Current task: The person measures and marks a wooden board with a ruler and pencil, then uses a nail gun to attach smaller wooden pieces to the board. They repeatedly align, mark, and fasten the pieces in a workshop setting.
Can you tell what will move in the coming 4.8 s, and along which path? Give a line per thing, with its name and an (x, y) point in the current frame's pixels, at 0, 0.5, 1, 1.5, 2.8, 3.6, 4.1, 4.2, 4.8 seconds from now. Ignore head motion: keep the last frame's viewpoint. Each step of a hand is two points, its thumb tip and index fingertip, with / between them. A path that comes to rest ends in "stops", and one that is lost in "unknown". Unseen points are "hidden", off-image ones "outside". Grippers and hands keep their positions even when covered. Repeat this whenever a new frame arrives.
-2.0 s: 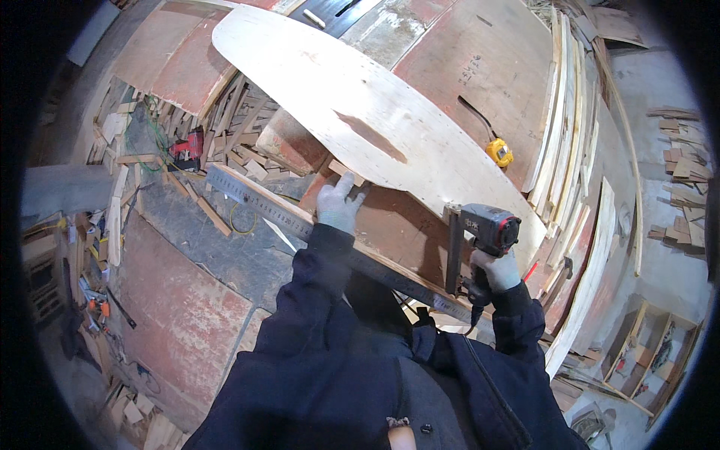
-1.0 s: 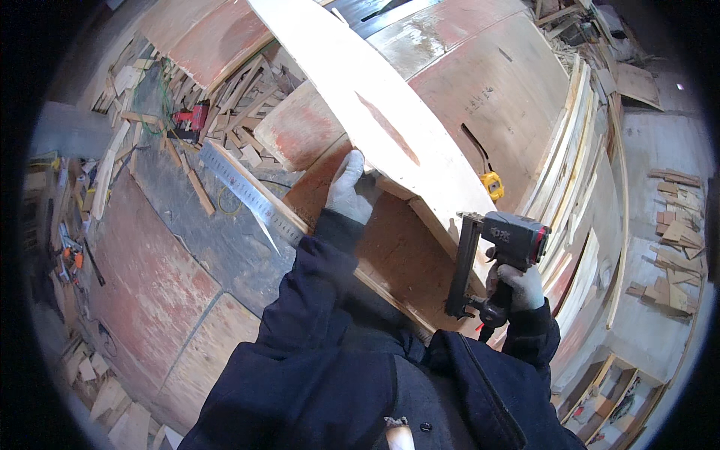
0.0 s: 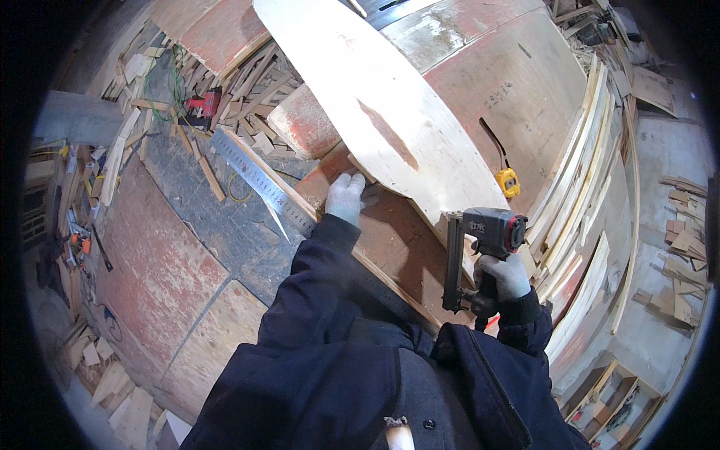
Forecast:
gray and red nail gun: (488, 242) (484, 240) (477, 248) (449, 301) (399, 309) (393, 291) (388, 240) (388, 239) (378, 238)
left hand: (360, 171)/(368, 170) (341, 166)/(332, 161) (348, 161)/(348, 159) (349, 162)/(346, 162) (343, 162)/(345, 158) (349, 163)/(350, 157) stops
right hand: (480, 262)/(480, 251) (479, 258)/(477, 246) (468, 263)/(468, 257) (430, 320)/(426, 321) (382, 321)/(384, 312) (376, 306)/(377, 300) (382, 247)/(368, 236) (385, 242)/(371, 232) (371, 237)/(359, 228)

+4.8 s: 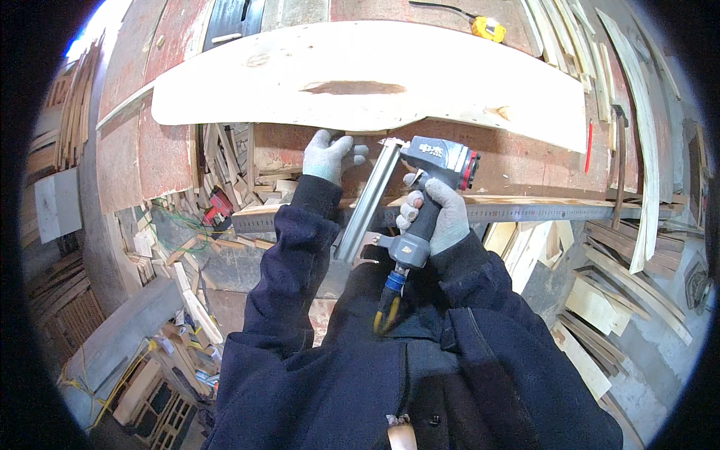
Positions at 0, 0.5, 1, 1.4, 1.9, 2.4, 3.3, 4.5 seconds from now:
gray and red nail gun: (433, 174) (436, 171) (459, 148) (457, 134) (442, 123) (445, 129) (449, 140) (419, 134)
left hand: (349, 138)/(347, 133) (347, 137)/(346, 131) (348, 136)/(350, 126) (351, 134)/(352, 124) (352, 135)/(355, 123) (356, 135)/(359, 124) (315, 114)/(325, 128) (312, 112)/(321, 126)
right hand: (426, 179)/(410, 180) (432, 182)/(413, 179) (445, 181)/(447, 184) (437, 167)/(441, 172) (417, 155)/(424, 163) (411, 159)/(416, 165) (401, 165)/(408, 163) (381, 163)/(389, 165)

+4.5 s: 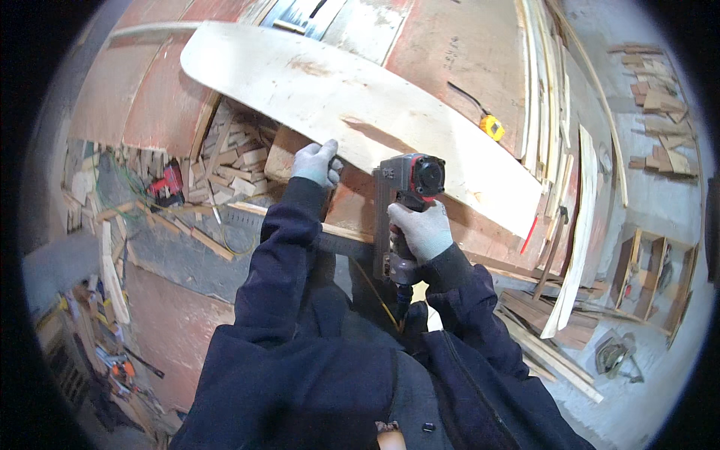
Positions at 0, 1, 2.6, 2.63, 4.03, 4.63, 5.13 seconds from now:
gray and red nail gun: (408, 191) (551, 263) (557, 254) stops
large curved plywood board: (377, 116) (375, 143) (368, 139) (370, 139) (363, 121) (373, 124) (373, 124)
long thin wooden strip: hidden (556, 171) (541, 168) (540, 171) (394, 70) (231, 114) (246, 123)
left hand: (335, 140)/(336, 154) (289, 143)/(301, 144) (307, 160)/(304, 152) (312, 157)/(309, 151) (332, 153)/(334, 154) (257, 132)/(260, 139) (243, 123)/(249, 123)
right hand: (389, 210)/(393, 213) (549, 270)/(558, 269) (524, 199)/(525, 200) (526, 199)/(526, 201) (477, 210)/(471, 217) (351, 191)/(360, 183) (394, 207)/(389, 202)

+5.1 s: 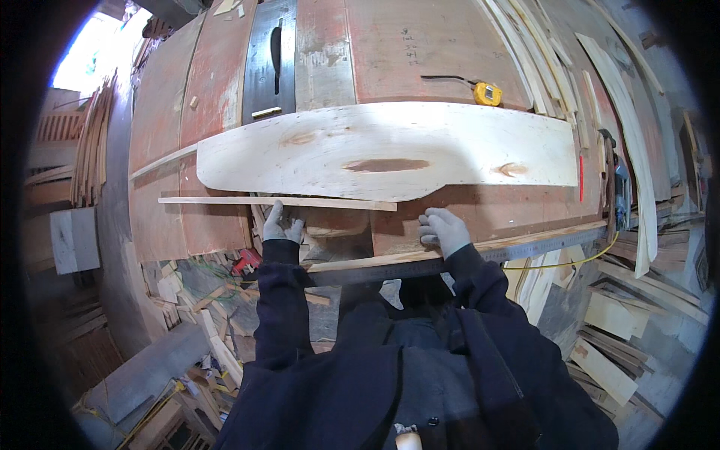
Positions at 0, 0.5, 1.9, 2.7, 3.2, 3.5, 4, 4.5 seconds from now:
left hand: (276, 202)/(282, 199) (279, 191)/(280, 190) (270, 181)/(275, 178) (262, 189)/(270, 187) (263, 186)/(274, 184) (266, 187)/(274, 185) (267, 188)/(275, 183) (252, 201)/(270, 182)
right hand: (431, 216)/(426, 212) (453, 179)/(445, 185) (461, 175)/(455, 177) (389, 222)/(384, 209) (390, 219)/(387, 208) (391, 217)/(389, 206) (393, 217)/(392, 203) (396, 218)/(392, 193)

